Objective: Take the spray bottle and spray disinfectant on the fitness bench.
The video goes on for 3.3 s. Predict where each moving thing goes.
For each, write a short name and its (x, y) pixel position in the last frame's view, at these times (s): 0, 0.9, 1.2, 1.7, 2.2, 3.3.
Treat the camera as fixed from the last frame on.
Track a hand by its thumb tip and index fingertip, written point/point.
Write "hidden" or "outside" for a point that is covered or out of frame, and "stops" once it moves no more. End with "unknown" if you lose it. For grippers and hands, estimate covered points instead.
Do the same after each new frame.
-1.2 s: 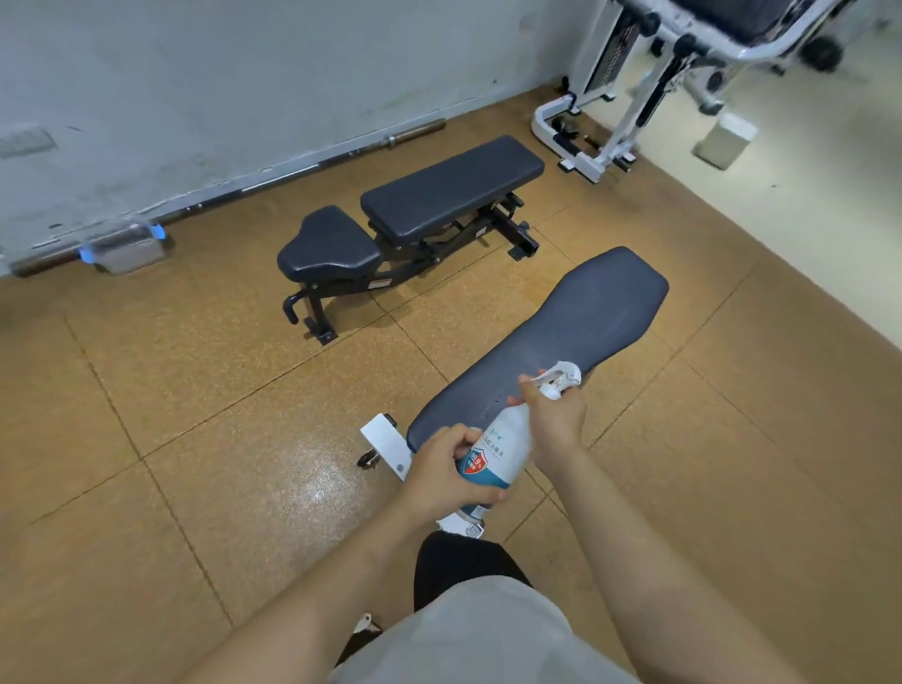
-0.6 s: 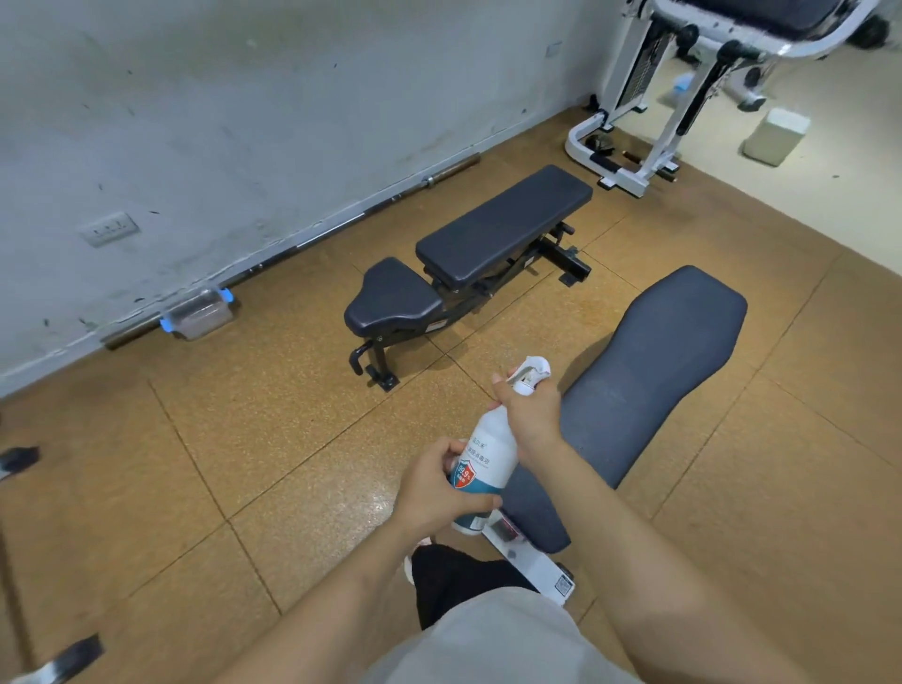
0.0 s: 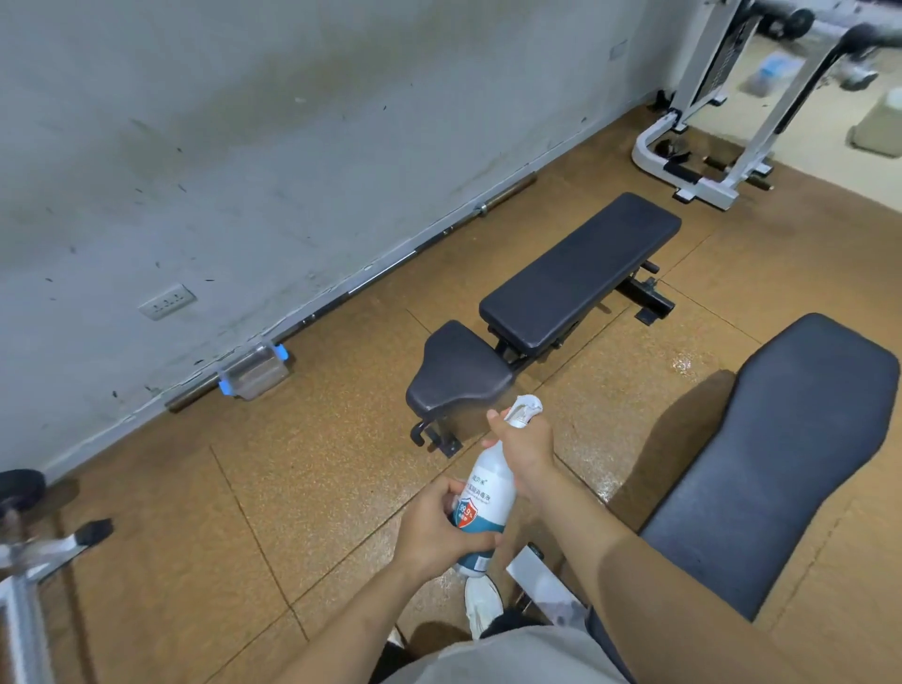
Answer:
white spray bottle with teal label: (488, 494) (313, 352) (228, 304) (197, 254) (231, 297) (238, 335)
small crumpled pink cloth: hidden hidden hidden (159, 271) (181, 311) (207, 342)
left hand: (502, 541)/(472, 499) (297, 377)/(308, 351) (227, 328)/(220, 312) (155, 274)/(163, 271) (181, 306)/(180, 313) (225, 325)/(227, 326)
right hand: (490, 415)/(499, 421) (342, 296)/(348, 310) (227, 275)/(260, 267) (178, 257)/(204, 257) (216, 305)/(239, 298) (243, 347)/(249, 336)

